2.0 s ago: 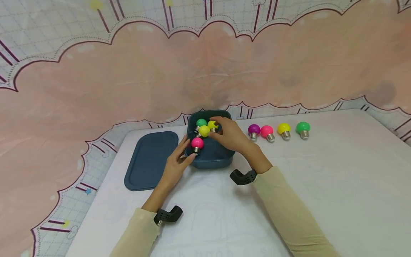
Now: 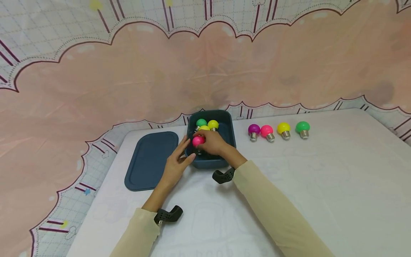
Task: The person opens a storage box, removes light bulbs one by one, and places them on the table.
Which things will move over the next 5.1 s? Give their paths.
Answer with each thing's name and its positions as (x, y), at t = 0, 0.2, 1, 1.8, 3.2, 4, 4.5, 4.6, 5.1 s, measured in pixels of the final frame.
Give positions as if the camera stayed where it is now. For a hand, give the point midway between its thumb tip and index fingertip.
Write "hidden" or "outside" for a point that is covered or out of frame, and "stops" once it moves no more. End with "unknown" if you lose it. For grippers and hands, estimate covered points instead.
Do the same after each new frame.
pink light bulb: (198, 143) (200, 141) (211, 137) (224, 136) (257, 149) (258, 150) (259, 149) (259, 149) (256, 150)
right hand: (191, 141) (192, 139) (203, 135) (217, 135) (250, 146) stops

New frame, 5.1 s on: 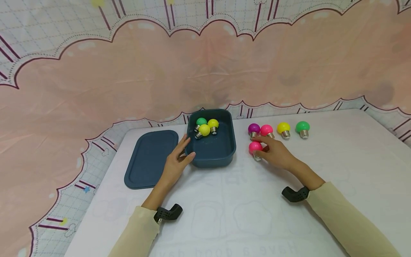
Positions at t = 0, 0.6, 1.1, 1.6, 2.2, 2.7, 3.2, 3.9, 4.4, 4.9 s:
right hand: (249, 146) (249, 146) (250, 145) (250, 145) (251, 145) (252, 144) (253, 141) (215, 124) (200, 127) (196, 130)

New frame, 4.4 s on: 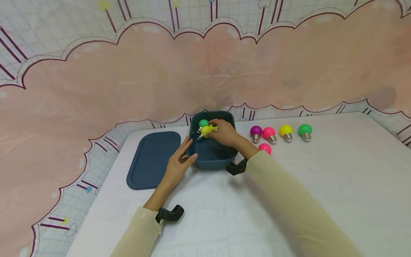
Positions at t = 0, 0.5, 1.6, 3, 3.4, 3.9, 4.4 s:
yellow light bulb: (205, 131) (205, 132) (206, 140) (223, 131) (241, 133) (262, 137) (277, 140)
right hand: (203, 128) (199, 131) (199, 137) (215, 130) (233, 131) (256, 135) (270, 138)

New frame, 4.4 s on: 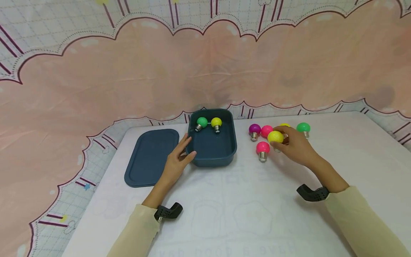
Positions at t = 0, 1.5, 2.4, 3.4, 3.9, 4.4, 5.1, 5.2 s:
yellow light bulb: (275, 138) (281, 147) (280, 148) (278, 147) stops
right hand: (268, 137) (272, 144) (272, 144) (273, 143) (271, 135) (245, 127) (213, 125) (211, 125)

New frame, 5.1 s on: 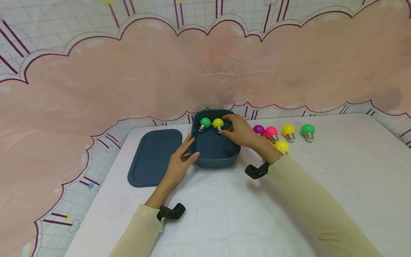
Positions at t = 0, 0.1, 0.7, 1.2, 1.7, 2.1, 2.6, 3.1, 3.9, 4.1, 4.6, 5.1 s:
yellow light bulb: (218, 124) (218, 124) (217, 124) (216, 124) (217, 126) (215, 130) (214, 132) (211, 136) (211, 141) (211, 143) (212, 140) (223, 130)
right hand: (217, 125) (215, 125) (209, 125) (209, 123) (210, 124) (207, 128) (205, 134) (205, 137) (205, 142) (206, 145) (207, 141) (212, 134)

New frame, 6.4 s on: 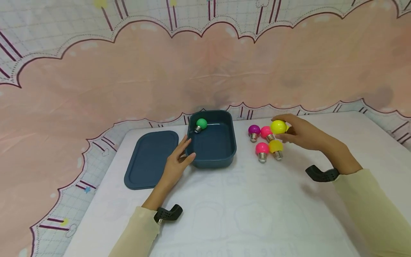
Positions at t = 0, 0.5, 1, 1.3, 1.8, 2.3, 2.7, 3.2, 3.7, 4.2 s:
yellow light bulb: (279, 128) (295, 147) stops
right hand: (270, 130) (285, 146) (288, 145) (286, 146) (287, 146) (288, 145) (292, 136) (273, 122) (234, 117) (209, 116)

